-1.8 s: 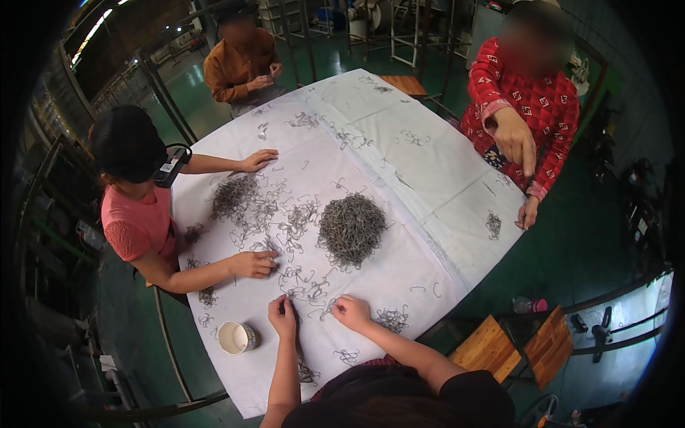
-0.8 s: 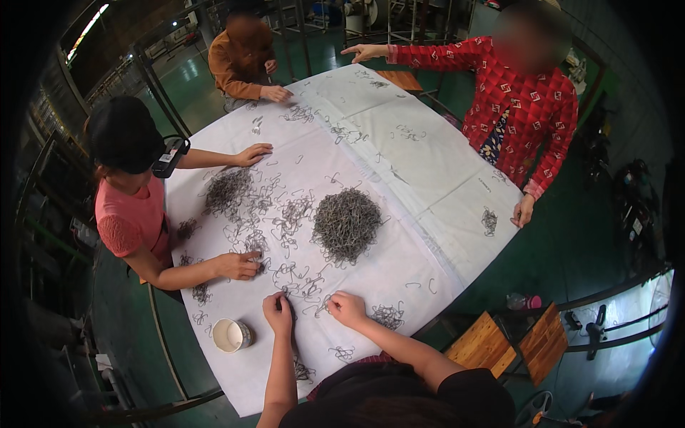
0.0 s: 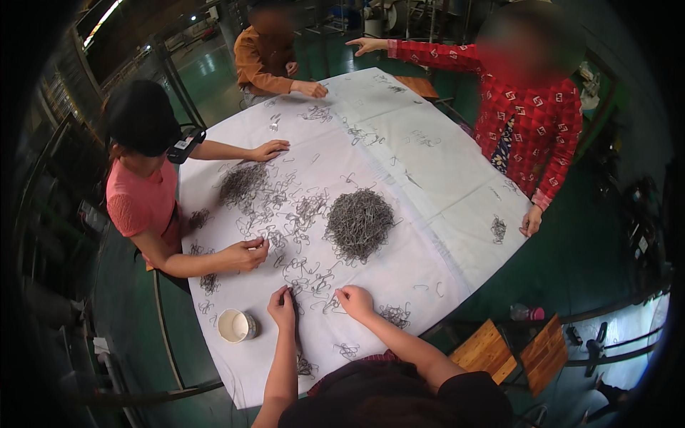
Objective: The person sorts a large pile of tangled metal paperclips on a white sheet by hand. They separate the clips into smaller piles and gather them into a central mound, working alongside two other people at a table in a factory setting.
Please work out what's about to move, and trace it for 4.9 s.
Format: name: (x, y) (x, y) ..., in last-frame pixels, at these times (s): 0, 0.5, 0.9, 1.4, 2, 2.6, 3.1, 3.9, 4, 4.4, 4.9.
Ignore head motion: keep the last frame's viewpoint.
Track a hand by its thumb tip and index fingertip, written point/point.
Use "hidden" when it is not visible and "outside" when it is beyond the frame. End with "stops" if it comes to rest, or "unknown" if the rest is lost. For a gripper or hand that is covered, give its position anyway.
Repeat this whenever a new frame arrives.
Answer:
left hand: (286, 292)/(287, 287) (282, 289)/(282, 285) (294, 292)/(291, 283) (296, 293)/(290, 283) (303, 292)/(296, 280) (303, 292)/(296, 281) (306, 291)/(297, 280) (311, 289)/(300, 280) (310, 288)/(300, 279) (308, 288)/(299, 279) (311, 288)/(300, 286)
right hand: (337, 292)/(343, 298) (337, 292)/(346, 298) (321, 310)/(327, 282) (297, 272)/(288, 259) (506, 156)/(507, 160) (375, 295)/(373, 285) (326, 280)/(324, 269) (304, 232)/(306, 229) (311, 238)/(313, 236) (337, 263)/(337, 251) (333, 275)/(332, 267)

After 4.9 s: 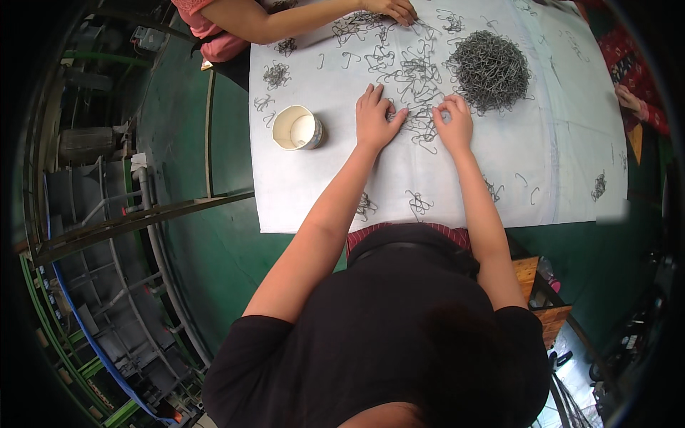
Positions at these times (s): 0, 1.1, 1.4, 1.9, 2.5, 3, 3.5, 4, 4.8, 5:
large tangled ball of metal clips: (488, 72) (488, 72) (488, 72) (488, 72) (492, 62) (517, 55) (523, 61) (516, 62) stops
right hand: (434, 110)/(438, 101) (448, 103)/(449, 94) (446, 104)/(452, 92) (442, 106)/(447, 92) (500, 64)/(521, 54) (550, 59)/(548, 65) (558, 73)/(559, 73) (461, 112)/(464, 98) (445, 87)/(439, 72) (438, 91)/(438, 76)

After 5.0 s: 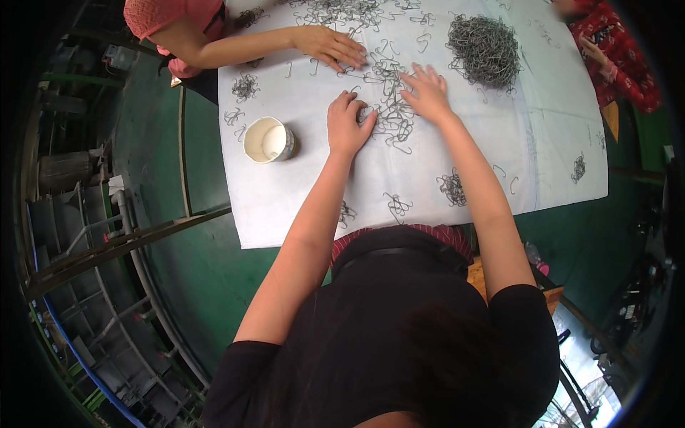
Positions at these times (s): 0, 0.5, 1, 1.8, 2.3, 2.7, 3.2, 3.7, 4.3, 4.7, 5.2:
left hand: (373, 115)/(363, 108) (372, 117)/(361, 110) (374, 121)/(363, 113) (376, 119)/(366, 113) (376, 118)/(367, 113) (377, 123)/(365, 108) (374, 121)/(366, 102) (386, 140)/(360, 98) (377, 122)/(360, 97) stops
right hand: (408, 90)/(407, 74) (426, 91)/(427, 79) (427, 48)/(422, 32) (419, 89)/(415, 88) (441, 94)/(444, 98) (453, 156)/(452, 159) (439, 195)/(439, 195) (469, 162)/(467, 153) (426, 146)/(417, 128) (415, 137)/(411, 117) (405, 130)/(403, 116)

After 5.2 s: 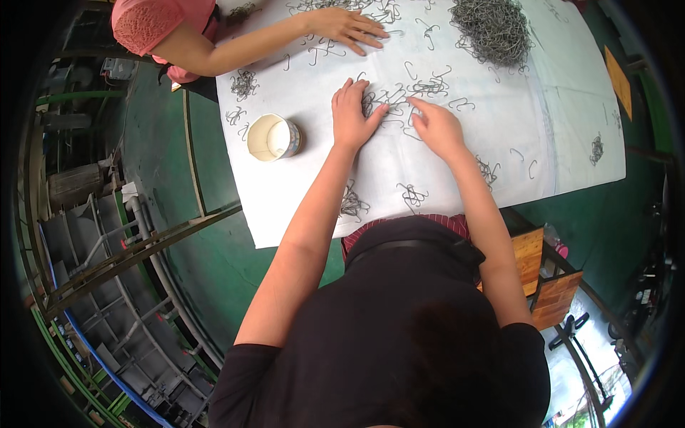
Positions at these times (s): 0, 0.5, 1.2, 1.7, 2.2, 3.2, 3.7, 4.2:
small bunch of loose metal clips: (409, 95) (406, 100) (406, 100) (406, 100) (406, 100) (393, 98) (399, 103) (398, 102)
left hand: (386, 108)/(366, 85) (385, 105)/(368, 85) (378, 100)/(368, 88) (369, 95)/(366, 89) (343, 104)/(337, 99) (351, 120)/(338, 108) (359, 124)/(340, 109) (373, 137)/(342, 102)
right hand: (416, 115)/(412, 100) (421, 111)/(424, 108) (487, 164)/(492, 161) (550, 376)/(548, 374) (487, 171)/(479, 174) (399, 117)/(396, 100) (417, 106)/(419, 95) (413, 107)/(419, 93)

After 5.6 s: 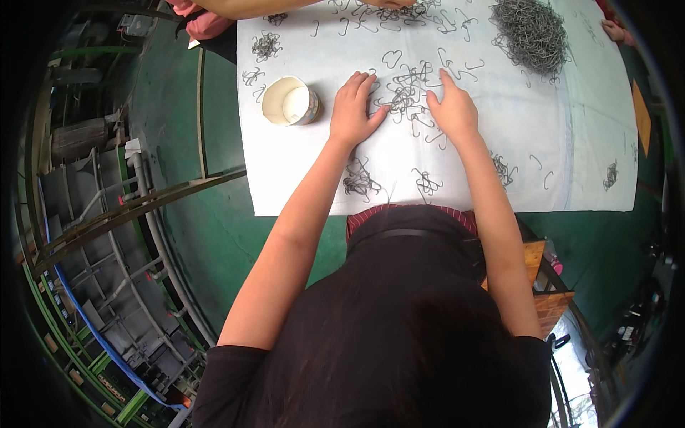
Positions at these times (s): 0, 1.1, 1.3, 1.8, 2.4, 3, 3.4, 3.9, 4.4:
small bunch of loose metal clips: (411, 92) (406, 95) (407, 101) (400, 98) (400, 98) (391, 105) hidden hidden hidden
loose heap of metal clips: hidden hidden hidden hidden hidden (404, 2) (410, 41) (410, 45) (403, 49)
left hand: (386, 107)/(372, 76) (381, 106)/(375, 85) (380, 105)/(376, 85) (378, 104)/(374, 84) (378, 103)/(374, 85) (379, 96)/(381, 72) (370, 105)/(366, 93) (370, 100)/(363, 85) (373, 60)/(352, 42)
right hand: (426, 96)/(438, 76) (424, 69)/(446, 47) (405, 84)/(427, 52) (415, 122)/(449, 80) (417, 119)/(447, 84) (377, 133)/(400, 82) (382, 75)/(421, 33) (444, 44)/(466, 30) (430, 32)/(439, 20)

